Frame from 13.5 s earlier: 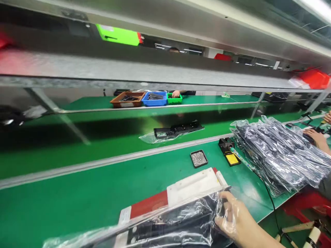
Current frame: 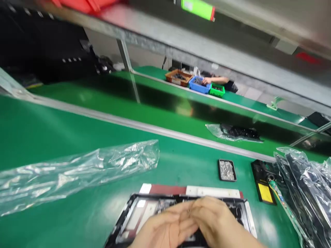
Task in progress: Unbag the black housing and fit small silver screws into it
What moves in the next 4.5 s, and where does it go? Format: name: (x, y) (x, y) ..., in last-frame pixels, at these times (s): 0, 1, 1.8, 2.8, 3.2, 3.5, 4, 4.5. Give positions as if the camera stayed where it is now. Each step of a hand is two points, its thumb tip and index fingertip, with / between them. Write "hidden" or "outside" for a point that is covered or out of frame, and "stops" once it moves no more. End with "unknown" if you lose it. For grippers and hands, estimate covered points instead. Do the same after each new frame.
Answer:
handful of small silver screws: (188, 211) (196, 214) (194, 213) (196, 217) (190, 228) (192, 222) (194, 213) (194, 214)
left hand: (181, 218)/(200, 202) (184, 222)/(201, 205) (183, 216)/(199, 202) (184, 225)/(202, 205) (169, 235)/(187, 217) (175, 226)/(192, 210) (185, 217)/(199, 202) (184, 218)/(199, 204)
right hand: (194, 216)/(185, 222) (205, 213)/(201, 216) (240, 172)/(238, 173) (203, 209)/(196, 214) (201, 207)/(196, 221) (213, 205)/(207, 214) (232, 207)/(228, 209) (231, 204)/(228, 208)

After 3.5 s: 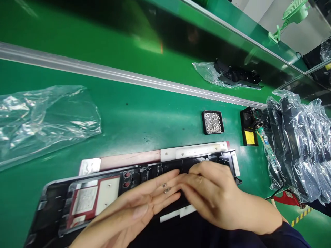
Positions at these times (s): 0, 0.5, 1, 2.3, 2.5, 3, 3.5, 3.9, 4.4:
handful of small silver screws: (166, 188) (164, 186) (164, 186) (160, 190) (157, 189) (156, 188) (155, 187) (155, 186) (144, 184)
small silver screw: hidden hidden hidden hidden hidden hidden (159, 190) (168, 183) (183, 175)
left hand: (139, 202)/(165, 176) (149, 196)/(171, 170) (148, 196)/(172, 172) (148, 188)/(174, 170) (146, 182)/(174, 172) (145, 186)/(177, 171) (145, 193)/(178, 168) (141, 180)/(166, 166) (129, 176)/(161, 164)
right hand: (187, 185)/(181, 186) (215, 166)/(210, 169) (215, 162)/(210, 167) (181, 196)/(173, 197) (166, 190)/(164, 190) (171, 187)/(160, 191) (168, 187)/(160, 191) (176, 180)/(168, 185) (191, 171)/(183, 176)

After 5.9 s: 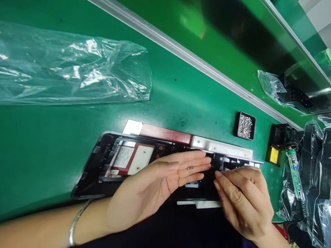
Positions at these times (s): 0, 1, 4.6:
handful of small silver screws: (190, 167) (197, 181) hidden
left hand: (180, 163)/(204, 155) (176, 184)/(207, 163) unknown
right hand: (223, 179)/(216, 176) (208, 183)/(200, 179) (251, 191)/(246, 192)

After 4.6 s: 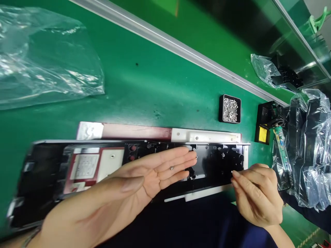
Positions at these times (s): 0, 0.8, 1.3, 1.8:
handful of small silver screws: hidden hidden (182, 179) (192, 186)
right hand: (238, 176)/(233, 177) (186, 178)/(181, 182) (191, 177)/(184, 180) (202, 185)/(193, 190)

